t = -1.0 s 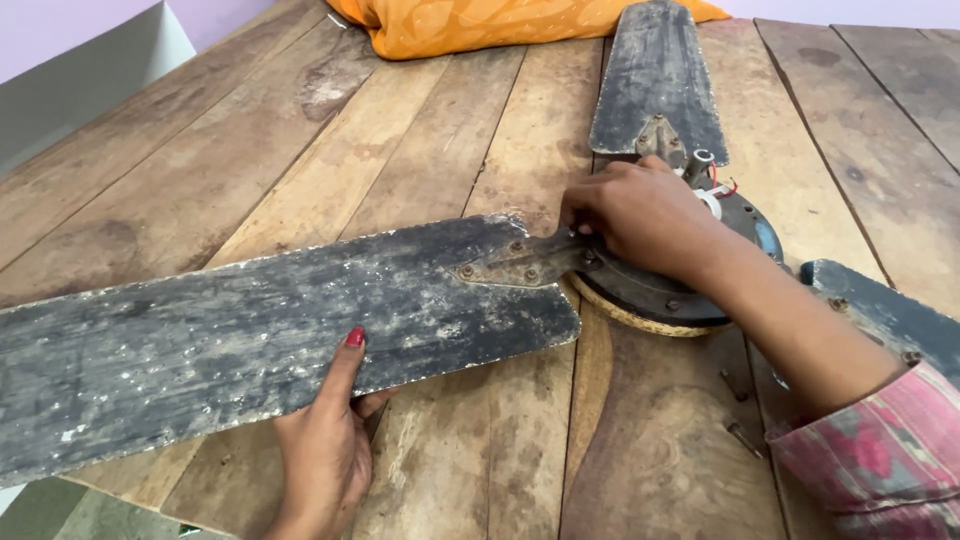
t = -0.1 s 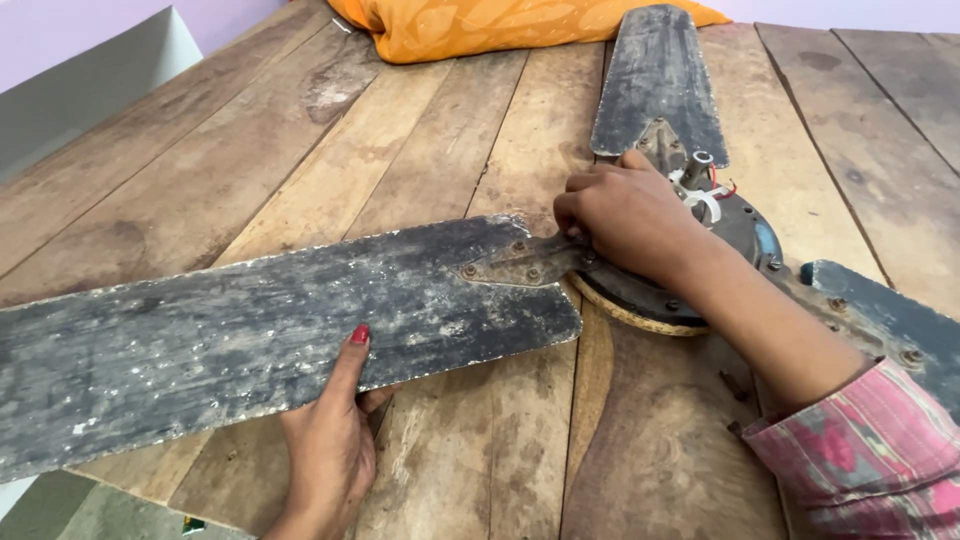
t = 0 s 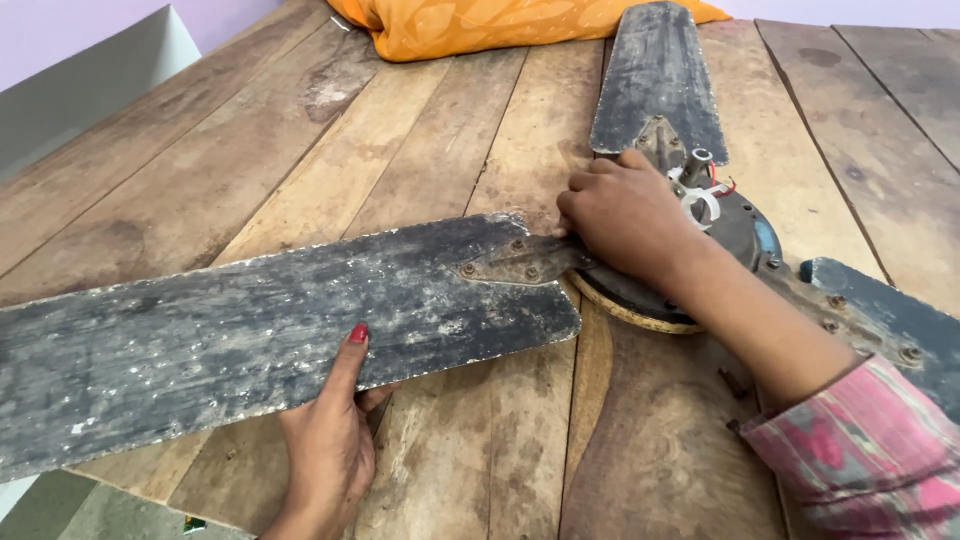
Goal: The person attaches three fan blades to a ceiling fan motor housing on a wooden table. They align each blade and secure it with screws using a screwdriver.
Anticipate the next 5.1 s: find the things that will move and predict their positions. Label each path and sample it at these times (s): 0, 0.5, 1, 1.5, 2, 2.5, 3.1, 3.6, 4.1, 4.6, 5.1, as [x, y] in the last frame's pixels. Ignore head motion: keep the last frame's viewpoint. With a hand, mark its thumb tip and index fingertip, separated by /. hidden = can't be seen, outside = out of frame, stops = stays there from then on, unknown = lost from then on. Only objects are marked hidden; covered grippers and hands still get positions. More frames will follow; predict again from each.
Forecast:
dark fan blade with chipped paint: [278, 341] [278, 340] [279, 339] [273, 339] [271, 337] [263, 338] [280, 327] [291, 350] [340, 346] stops
left hand: [354, 344]/[331, 329] [353, 343]/[333, 328] [354, 341]/[335, 331] [354, 343]/[320, 328] [356, 339]/[337, 325] [356, 336]/[339, 327] [335, 344]/[348, 345] [369, 349]/[434, 373] [695, 376]/[696, 321] [715, 336]/[732, 251] [683, 330]/[715, 280]
right hand: [561, 224]/[578, 220] [568, 228]/[575, 224] [580, 221]/[572, 216] [561, 225]/[574, 218] [555, 228]/[570, 221] [575, 225]/[571, 214] [739, 320]/[722, 279] [741, 342]/[726, 295] [742, 400]/[724, 380] [736, 408]/[723, 387] [844, 303]/[782, 282]

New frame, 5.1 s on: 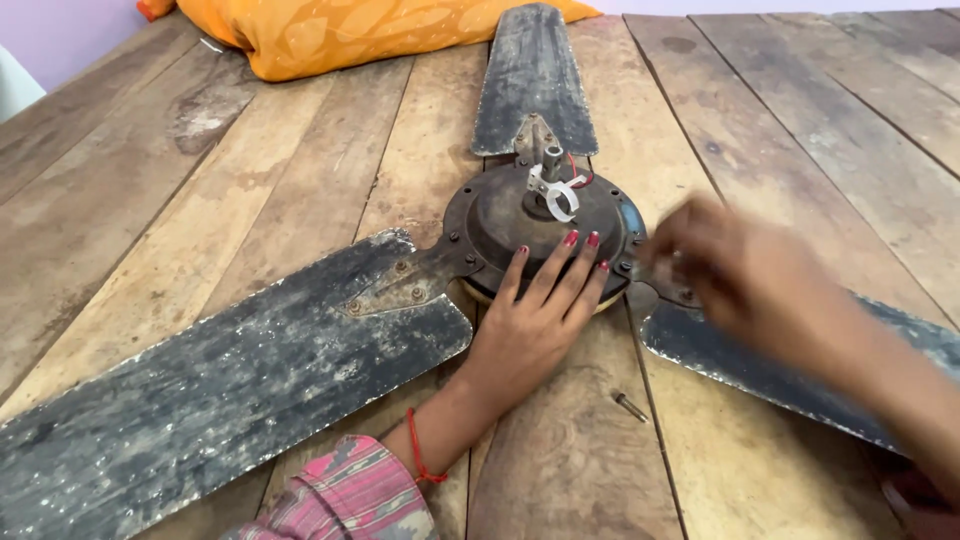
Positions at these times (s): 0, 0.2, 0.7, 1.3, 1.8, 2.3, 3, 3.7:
long metal screw: hidden [640, 169] [631, 178] [619, 189] [619, 189] hidden hidden hidden
long metal screw: [629, 407] [629, 407] [629, 407] [629, 407] hidden hidden [483, 173] [476, 191]
right hand: [701, 272]/[648, 261] [655, 168]/[639, 165] [638, 171]/[640, 152] [621, 180]/[618, 162] [648, 384]/[636, 380] [595, 251]/[595, 240] [489, 164]/[492, 162] [637, 210]/[627, 185]

